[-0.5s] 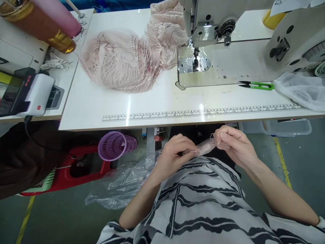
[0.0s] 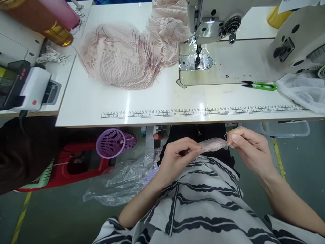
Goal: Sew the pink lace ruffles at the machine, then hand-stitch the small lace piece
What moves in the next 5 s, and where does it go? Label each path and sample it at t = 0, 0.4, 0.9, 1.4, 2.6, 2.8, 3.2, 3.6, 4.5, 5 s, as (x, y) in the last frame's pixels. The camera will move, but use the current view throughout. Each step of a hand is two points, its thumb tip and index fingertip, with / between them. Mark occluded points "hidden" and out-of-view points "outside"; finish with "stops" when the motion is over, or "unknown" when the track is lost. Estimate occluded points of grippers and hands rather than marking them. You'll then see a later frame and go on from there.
small pink lace piece: (213, 144) (212, 149) (202, 145) (202, 147) (207, 152) (198, 152) (208, 151) (200, 149) (190, 146) (124, 72)
left hand: (202, 149)/(203, 153) (206, 153)/(207, 156) (186, 142)/(188, 147) (206, 148)/(203, 149) (206, 151)/(204, 156) (197, 147)/(195, 153) (207, 154)/(212, 155) (198, 152)/(199, 158) (187, 146)/(192, 145) (104, 43)/(109, 45)
right hand: (232, 136)/(229, 145) (219, 136)/(214, 145) (235, 137)/(229, 139) (208, 145)/(204, 147) (215, 145)/(212, 150) (248, 135)/(247, 136) (251, 150)/(248, 149) (206, 157)/(205, 156) (272, 165)/(267, 166) unknown

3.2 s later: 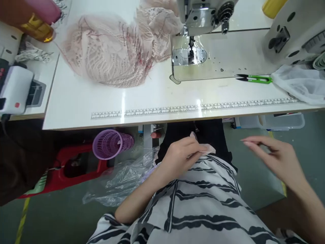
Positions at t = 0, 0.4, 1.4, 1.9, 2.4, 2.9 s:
small pink lace piece: (204, 148) (196, 146) (186, 144) (102, 65) (78, 48) (78, 48)
left hand: (203, 151)/(208, 152) (194, 150)/(196, 155) (183, 144)/(187, 143) (82, 35)/(89, 37) (185, 43)/(182, 34) unknown
right hand: (248, 145)/(245, 144) (203, 154)/(201, 153) (268, 159)/(264, 160) unknown

